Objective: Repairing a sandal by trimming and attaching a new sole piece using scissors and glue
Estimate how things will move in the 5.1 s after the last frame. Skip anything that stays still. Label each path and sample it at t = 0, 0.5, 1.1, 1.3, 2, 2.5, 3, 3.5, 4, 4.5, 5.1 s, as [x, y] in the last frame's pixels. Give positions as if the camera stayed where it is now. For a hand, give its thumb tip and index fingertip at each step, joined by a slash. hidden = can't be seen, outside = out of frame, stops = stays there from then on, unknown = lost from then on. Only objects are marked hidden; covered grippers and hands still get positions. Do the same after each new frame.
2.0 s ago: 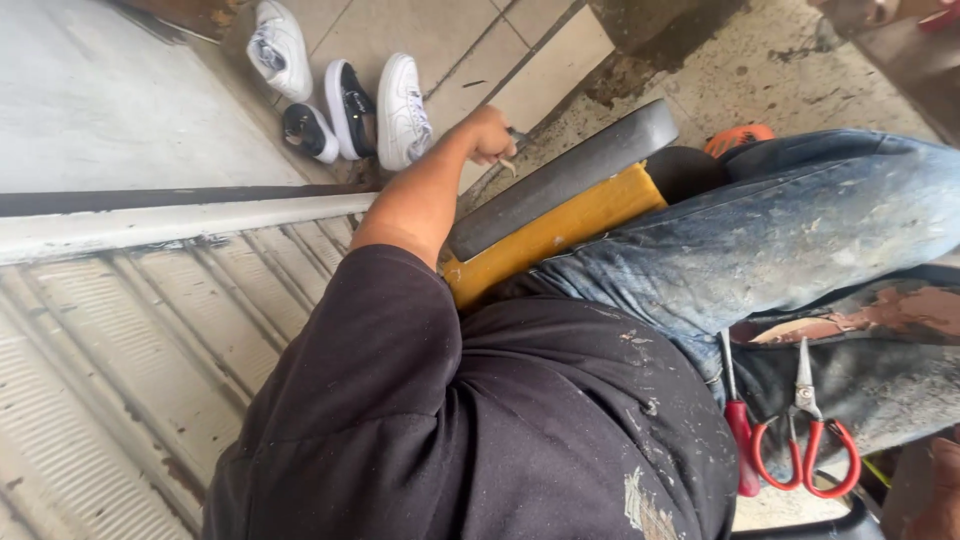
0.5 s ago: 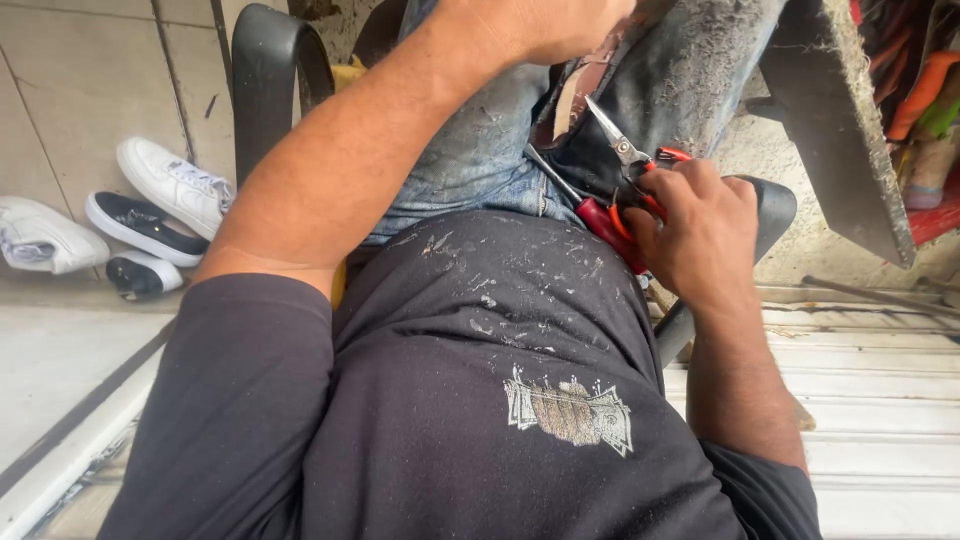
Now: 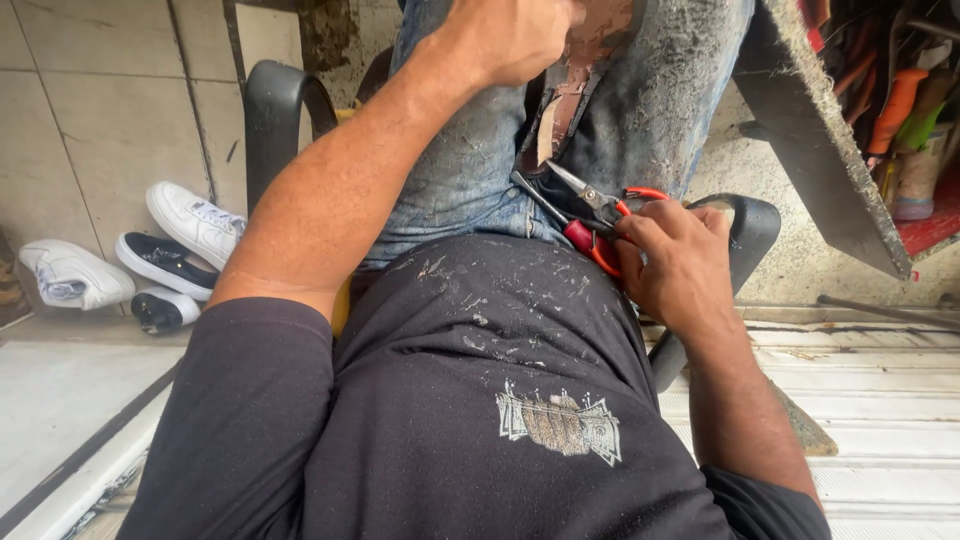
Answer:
black sandal with peeling pink underside: hidden [570, 38] outside outside outside outside hidden hidden hidden hidden hidden
black strappy sandal with beige insole: hidden hidden hidden hidden outside outside outside [566, 68] [569, 101] [634, 125] [591, 139]
right hand: [621, 240]/[618, 229] [599, 189]/[622, 149] [617, 53]/outside [596, 6]/outside outside outside outside [611, 123]/[651, 125] [631, 125]/[641, 121] [682, 169]/[704, 108] [618, 147]/[666, 92]

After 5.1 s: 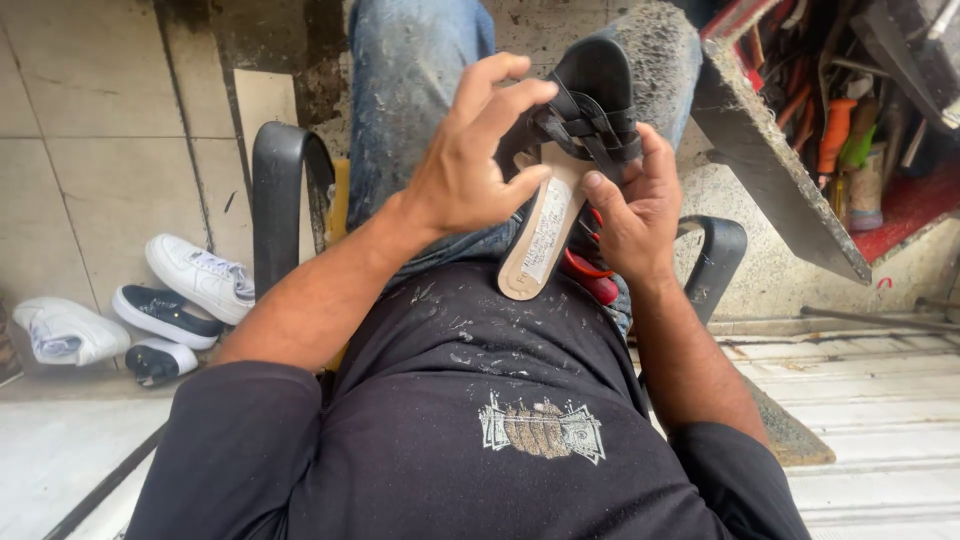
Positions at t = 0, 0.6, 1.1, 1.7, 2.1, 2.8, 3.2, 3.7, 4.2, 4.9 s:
black strappy sandal with beige insole: [567, 168] [563, 167] [554, 166] [543, 152] [534, 156] [513, 172] [519, 174] [489, 137] [507, 151] [529, 176]
red-handled scissors: [591, 267] [591, 267] [591, 267] [591, 267] [591, 267] [591, 267] [591, 267] [591, 234] [607, 261] [600, 303]
left hand: [542, 168]/[547, 89] [537, 154]/[565, 68] [509, 144]/[539, 103] [523, 149]/[542, 98] [518, 143]/[529, 106] [558, 121]/[546, 109] [586, 89]/[571, 74] [511, 50]/[497, 45] [546, 100]/[537, 95] [585, 102]/[567, 101]
right hand: [592, 173]/[628, 124] [570, 190]/[618, 120] [564, 187]/[604, 124] [613, 153]/[641, 129] [581, 159]/[566, 129] [545, 157]/[591, 170] [604, 168]/[597, 171] [563, 255]/[617, 258] [607, 260]/[626, 251] [557, 147]/[596, 173]

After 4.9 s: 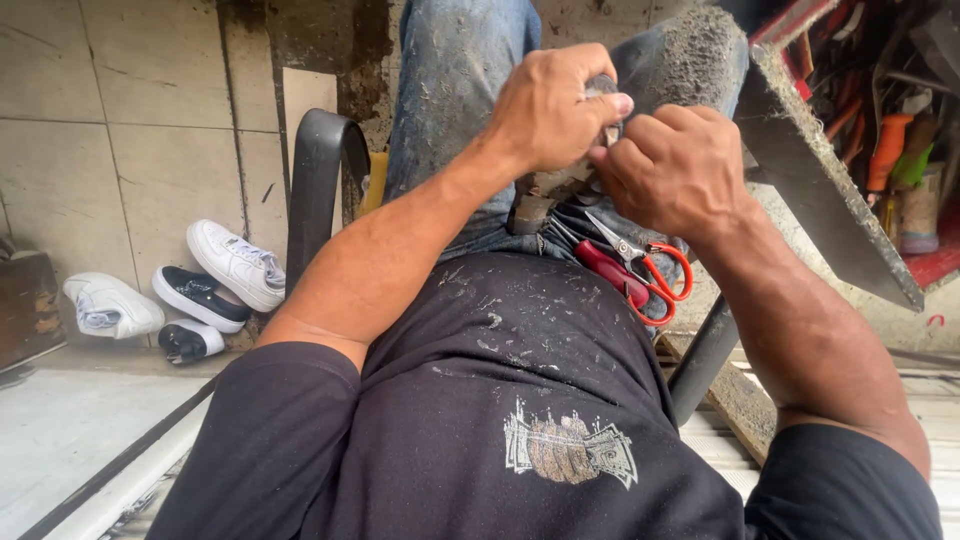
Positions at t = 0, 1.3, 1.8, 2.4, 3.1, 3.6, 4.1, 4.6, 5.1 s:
black strappy sandal with beige insole: [562, 172] [558, 168] [555, 164] [545, 150] [547, 163] [540, 170] [546, 159] [545, 153] [543, 167]
left hand: [625, 101]/[606, 99] [620, 115]/[594, 91] [613, 89]/[584, 73] [603, 72]/[579, 59] [601, 84]/[570, 72] [600, 75]/[567, 58] [593, 70]/[563, 59] [605, 93]/[567, 61] [584, 107]/[563, 71]
right hand: [593, 144]/[631, 173] [582, 166]/[592, 177] [578, 157]/[612, 179] [612, 160]/[622, 125] [557, 178]/[588, 200] [550, 159]/[583, 172] [552, 203]/[580, 212] [540, 167]/[577, 172] [539, 185]/[578, 206]

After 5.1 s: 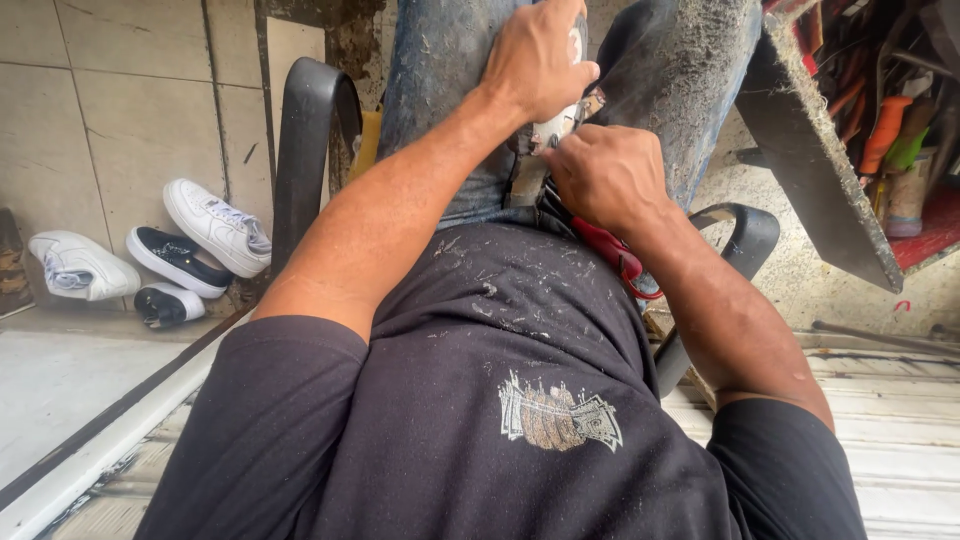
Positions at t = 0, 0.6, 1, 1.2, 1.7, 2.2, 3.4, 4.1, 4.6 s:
black strappy sandal with beige insole: [547, 131] [549, 124] [556, 133] [556, 116] [608, 139] [595, 145] [687, 55] [557, 33] [521, 34]
black sandal straps with beige lining: hidden hidden hidden hidden hidden hidden [605, 107] [511, 151] [498, 142]
left hand: [592, 68]/[573, 26] [597, 60]/[568, 32] [603, 66]/[579, 28] [611, 39]/[593, 7] [597, 119]/[565, 120] [590, 98]/[583, 108] [692, 39]/[657, 110] [512, 71]/[514, 45] [458, 101]/[484, 87]
right hand: [543, 149]/[581, 172] [537, 144]/[586, 172] [553, 188]/[594, 208] [636, 128]/[634, 133] [643, 60]/[649, 70] [631, 44]/[635, 56] outside [516, 82]/[527, 94] [491, 84]/[554, 99]

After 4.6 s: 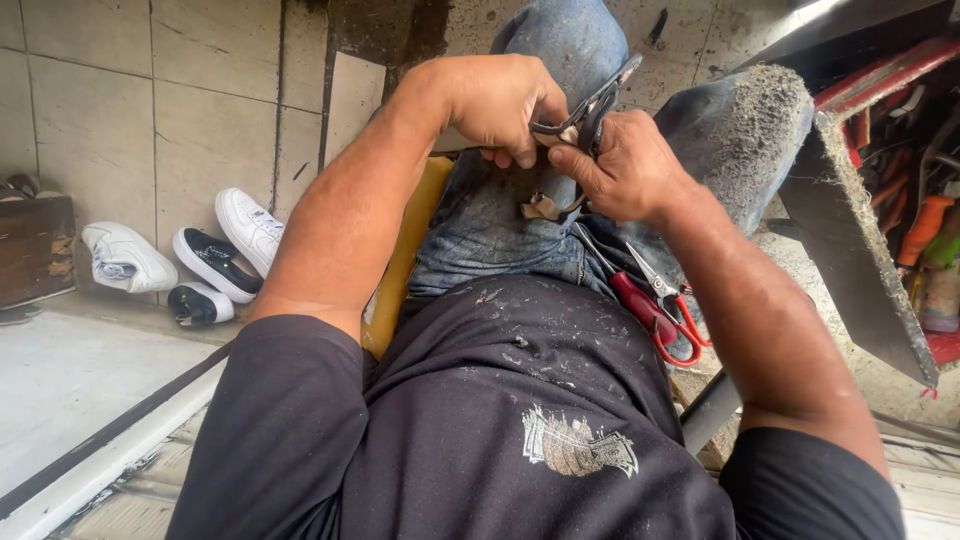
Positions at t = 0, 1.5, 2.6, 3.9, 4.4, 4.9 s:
black strappy sandal with beige insole: [588, 112] [585, 136] [603, 166] [632, 123] [644, 94] [660, 105]
black sandal straps with beige lining: [552, 202] [558, 245] [563, 273] [670, 259] [618, 201] [611, 238]
left hand: [523, 165]/[548, 154] [613, 142]/[554, 195] [629, 192]/[574, 235] [614, 83]/[603, 136] [676, 83]/[604, 139] [679, 144]/[612, 207]
right hand: [553, 150]/[610, 171] [593, 176]/[624, 214] [613, 221]/[634, 265] [781, 181]/[764, 234] [588, 171]/[671, 167] [644, 170]/[604, 206]

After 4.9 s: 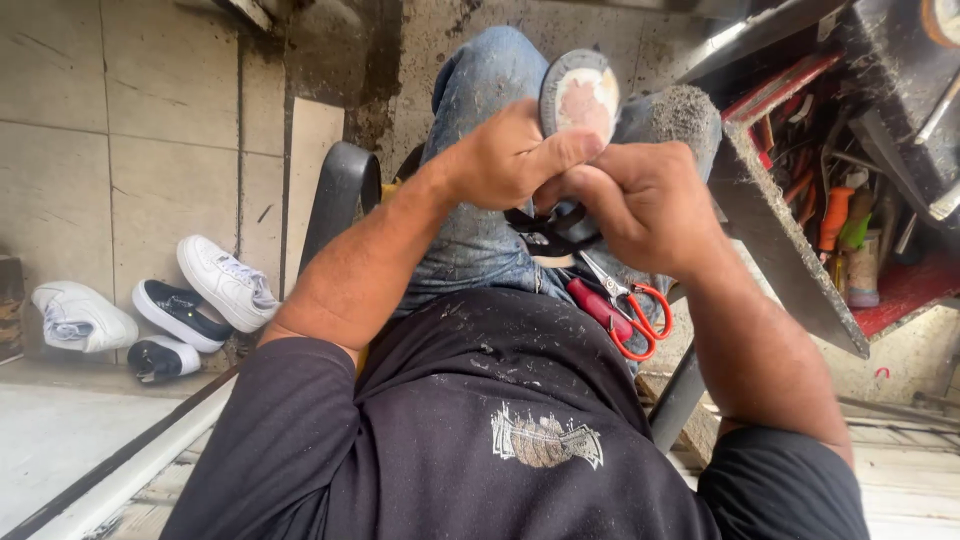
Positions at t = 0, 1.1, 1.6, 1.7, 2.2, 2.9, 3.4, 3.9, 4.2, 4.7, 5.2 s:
black strappy sandal with beige insole: [578, 112] [541, 75] [577, 81] [562, 88] [542, 99] [534, 79] [556, 82] [518, 104] [511, 84] [570, 103] [543, 74]
black sandal straps with beige lining: [552, 233] [516, 217] [545, 230] [539, 228] [555, 238] [540, 214] [550, 216] [647, 173] [545, 236] stops
left hand: [597, 143]/[551, 206] [563, 88]/[547, 147] [587, 109]/[523, 154] [587, 111]/[516, 159] [571, 133]/[554, 182] [561, 108]/[538, 148] [582, 129]/[562, 175] [494, 82]/[466, 126] [525, 124]/[540, 73] [573, 154]/[569, 123] [536, 25]/[519, 37]
right hand: [572, 169]/[544, 205] [547, 157]/[610, 133] [558, 154]/[592, 176] [545, 155]/[573, 165] [561, 165]/[568, 205] [541, 158]/[591, 169] [587, 152]/[596, 207] [679, 97]/[669, 148] [594, 131]/[601, 102] [599, 121]/[623, 124] [480, 298]/[503, 304]

